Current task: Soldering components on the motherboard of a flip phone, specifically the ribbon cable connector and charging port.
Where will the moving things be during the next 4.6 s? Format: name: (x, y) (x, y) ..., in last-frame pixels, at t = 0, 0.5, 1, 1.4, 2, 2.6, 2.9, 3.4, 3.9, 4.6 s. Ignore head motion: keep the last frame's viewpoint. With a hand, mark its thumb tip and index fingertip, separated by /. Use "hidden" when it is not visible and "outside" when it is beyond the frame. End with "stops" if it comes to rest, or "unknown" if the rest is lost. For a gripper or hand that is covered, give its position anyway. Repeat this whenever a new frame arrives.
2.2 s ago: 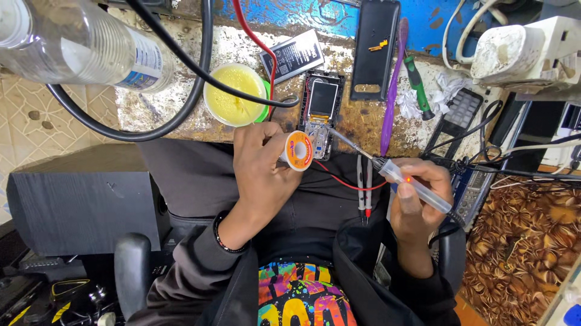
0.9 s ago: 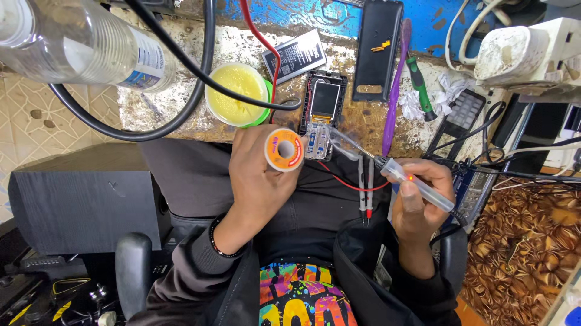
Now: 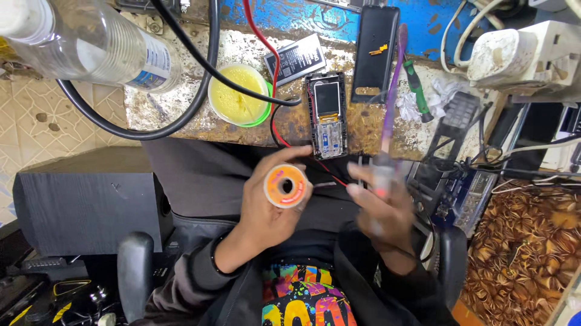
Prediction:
opened black phone with exposed motherboard: (327, 116) (332, 114) (343, 130) (375, 153) (328, 203) (280, 187) (274, 194) (278, 194) (278, 197) (280, 199)
soldering iron with translucent handle: (384, 168) (374, 138) (395, 155) (436, 200) (412, 250) (424, 266) (393, 261) (394, 255) (396, 249) (398, 249)
solder wire spool with orange label: (285, 186) (292, 151) (293, 124) (302, 113) (298, 116) stops
left hand: (311, 186)/(308, 180) (300, 152)/(292, 133) (297, 141)/(277, 116) (311, 143)/(280, 99) (271, 198)/(348, 155) (276, 190)/(294, 166) (280, 233)/(282, 180) (282, 242)/(283, 180) (282, 240)/(278, 183) (280, 246)/(277, 173)
right hand: (352, 195)/(348, 187) (330, 155)/(341, 155) (345, 166)/(358, 173) (370, 195)/(386, 214) (333, 257)/(365, 271) (454, 309)/(443, 271) (418, 293)/(416, 258) (430, 279)/(418, 247) (432, 276)/(420, 244) (434, 272)/(421, 242)

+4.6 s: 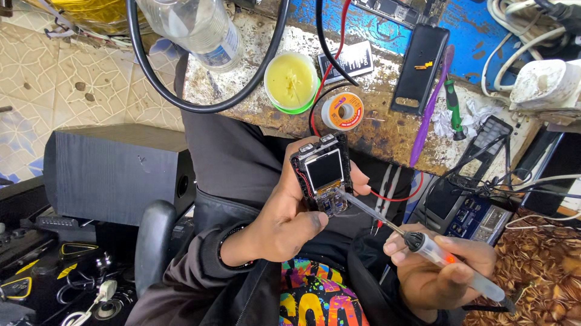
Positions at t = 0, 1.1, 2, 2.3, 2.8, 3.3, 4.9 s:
right hand: (461, 270)/(448, 244) (462, 274)/(448, 249) (447, 261)/(460, 254) (464, 282)/(449, 251) (443, 258)/(466, 288) (423, 227)/(464, 286) (456, 267)/(464, 276)

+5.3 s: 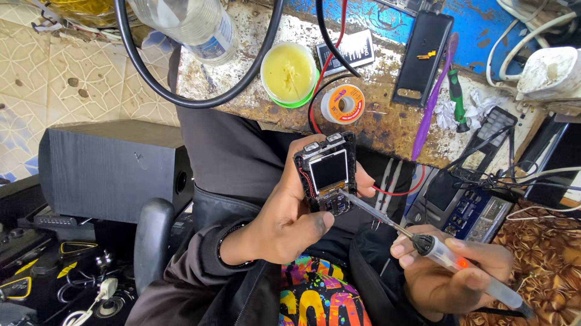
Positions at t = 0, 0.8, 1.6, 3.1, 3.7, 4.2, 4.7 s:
opened black phone with exposed motherboard: (329, 177) (322, 173) (385, 207) (360, 195) stops
soldering iron with translucent handle: (433, 249) (456, 236) (492, 194) (471, 287) (458, 272) (465, 276) (458, 272)
left hand: (333, 215)/(336, 149) (311, 172)/(331, 147) (362, 208)/(371, 193) (341, 202)/(356, 193) stops
right hand: (474, 280)/(458, 250) (441, 247)/(408, 229) (408, 211)/(467, 215) outside/(504, 288) (497, 306)/(492, 268) (504, 308)/(501, 272) (499, 306)/(488, 269)

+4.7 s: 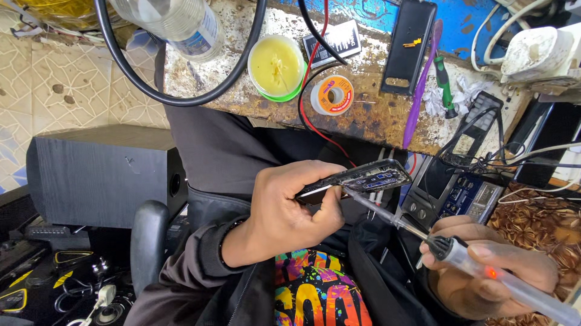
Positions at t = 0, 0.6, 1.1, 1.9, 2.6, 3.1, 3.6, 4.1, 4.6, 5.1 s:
soldering iron with translucent handle: (453, 253) (453, 251) (457, 255) (451, 249) (471, 263) outside outside (469, 250) (456, 243) (460, 248)
left hand: (338, 188)/(347, 179) (340, 188)/(347, 180) (334, 189)/(345, 179) (335, 188)/(345, 176) (330, 186)/(343, 176) (339, 186)/(348, 183) (329, 186)/(339, 188) (323, 181)/(338, 172) stops
right hand: (493, 282)/(482, 247) (496, 283)/(488, 250) (492, 281)/(488, 247) (493, 286)/(488, 249) (501, 281)/(477, 258) outside outside (521, 285)/(504, 244) (499, 276)/(481, 236) (509, 289)/(493, 244)

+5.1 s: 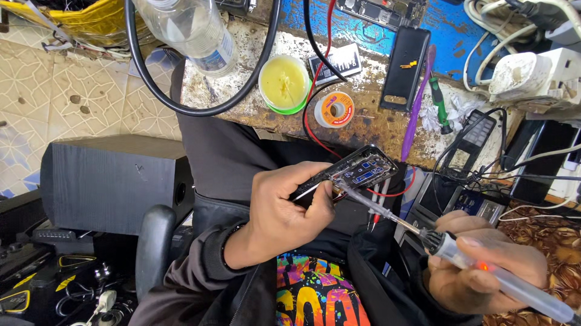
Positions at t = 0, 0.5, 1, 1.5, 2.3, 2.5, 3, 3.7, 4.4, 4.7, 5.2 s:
soldering iron with translucent handle: (447, 247) (441, 244) (440, 241) (439, 239) (438, 242) (437, 239) (436, 244) stops
right hand: (489, 282)/(477, 244) (476, 269)/(460, 238) (476, 271)/(461, 236) (470, 265)/(468, 234) (473, 269)/(462, 236) (470, 267)/(459, 232) (471, 271)/(465, 240) (464, 267)/(459, 242) (471, 271)/(470, 244) stops

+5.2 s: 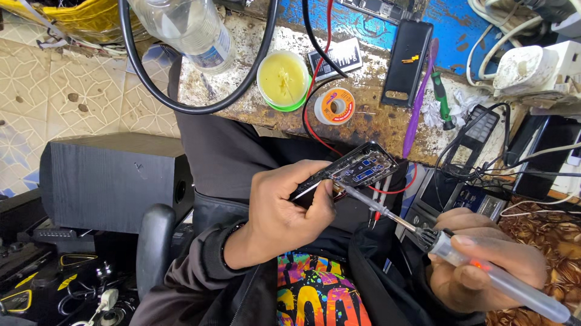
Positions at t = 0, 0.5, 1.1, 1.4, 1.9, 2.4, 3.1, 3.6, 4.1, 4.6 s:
right hand: (472, 270)/(472, 243) (473, 271)/(469, 241) (475, 271)/(472, 244) (475, 275)/(472, 245) (476, 274)/(475, 245) (488, 286)/(486, 250) (478, 276)/(477, 248) (486, 280)/(486, 253) (482, 276)/(479, 247) (481, 277)/(481, 248)

